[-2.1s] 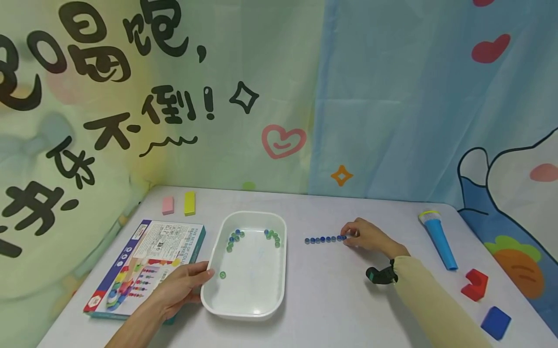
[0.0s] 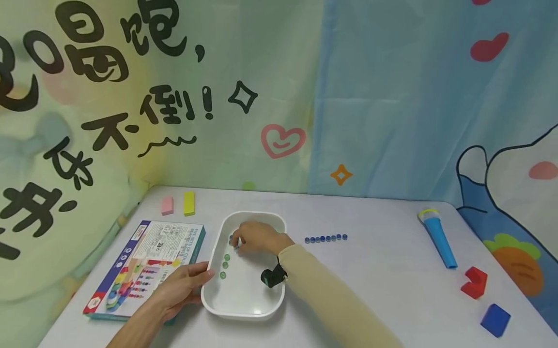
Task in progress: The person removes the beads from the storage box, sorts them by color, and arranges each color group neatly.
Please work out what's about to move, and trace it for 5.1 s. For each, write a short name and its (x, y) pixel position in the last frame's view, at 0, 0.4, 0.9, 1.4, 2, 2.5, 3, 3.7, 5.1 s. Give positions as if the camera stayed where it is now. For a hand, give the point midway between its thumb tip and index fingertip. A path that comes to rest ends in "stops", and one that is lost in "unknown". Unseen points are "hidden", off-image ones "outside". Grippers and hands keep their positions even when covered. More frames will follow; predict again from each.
blue glass bead: (237, 246) (280, 212) (349, 233) stops
blue glass bead: hidden (231, 238) (231, 238) (231, 238) (231, 238) (231, 238) (231, 238) (234, 245) (359, 234)
right hand: (246, 246) (287, 216) (353, 231) (353, 236) (352, 237) (344, 221) (255, 224) (244, 248) (362, 231)

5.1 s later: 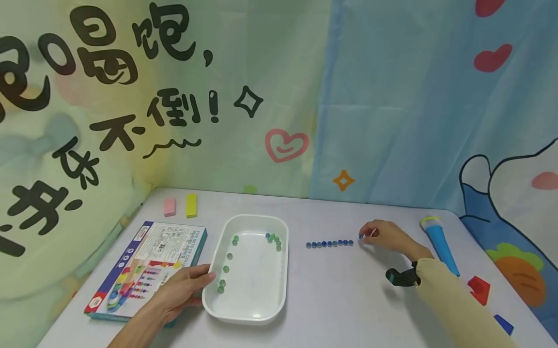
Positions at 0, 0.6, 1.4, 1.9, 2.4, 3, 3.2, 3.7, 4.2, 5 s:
blue glass bead: (268, 235) (268, 235) (268, 235) hidden hidden hidden hidden (263, 229) (359, 232) (362, 242)
right hand: (365, 237) (360, 242) (313, 216) (264, 230) (272, 237) (262, 250) (267, 248) (272, 230) (361, 230) (365, 243)

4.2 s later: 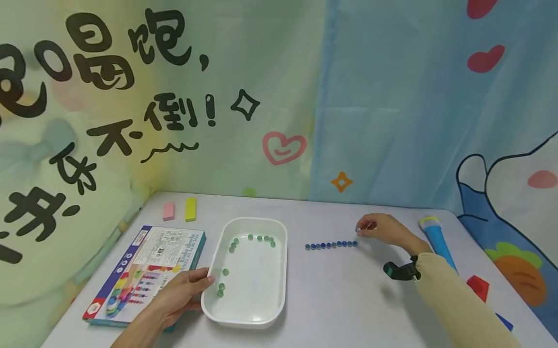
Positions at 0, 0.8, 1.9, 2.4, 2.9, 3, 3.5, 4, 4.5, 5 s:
green glass bead: hidden hidden hidden (243, 239) (247, 241) (255, 236) (311, 264) (312, 273) stops
right hand: (359, 231) (364, 243) (253, 236) (250, 245) (256, 242) (263, 237) (317, 262) (318, 272) (316, 265) (257, 240)

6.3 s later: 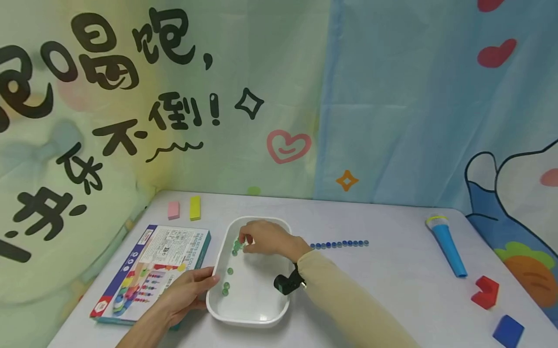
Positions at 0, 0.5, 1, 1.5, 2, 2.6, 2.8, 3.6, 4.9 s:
green glass bead: (244, 246) (319, 254) (324, 274) stops
green glass bead: (230, 271) (230, 271) (230, 271) (230, 271) (230, 271) (230, 271) (230, 270) (276, 240) (328, 274)
right hand: (253, 246) (323, 253) (330, 271) (328, 272) (317, 256) (240, 266) (239, 273) (283, 243) (333, 267)

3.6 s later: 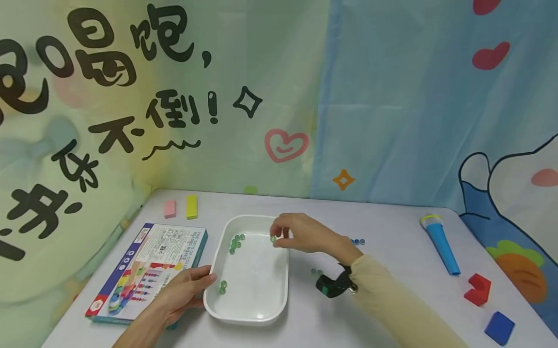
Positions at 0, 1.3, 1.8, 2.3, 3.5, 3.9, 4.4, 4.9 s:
green glass bead: (274, 239) (325, 272) stops
green glass bead: (223, 283) (223, 283) (223, 283) (223, 283) (334, 272) stops
right hand: (281, 241) (329, 265) (256, 260) (235, 282) (339, 267) (337, 272) (336, 269) (275, 252)

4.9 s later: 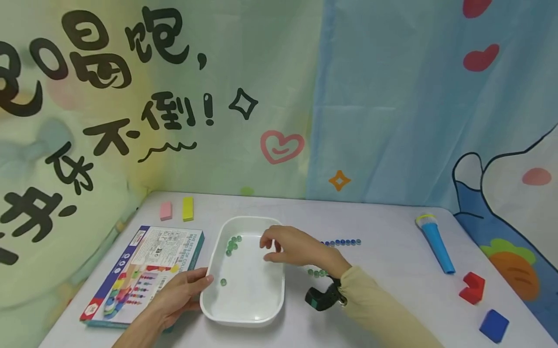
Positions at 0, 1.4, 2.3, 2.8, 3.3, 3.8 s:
green glass bead: (223, 281) (223, 275) (333, 264) (334, 272) stops
right hand: (272, 253) (236, 271) (340, 262) (340, 271) (340, 272) (338, 267)

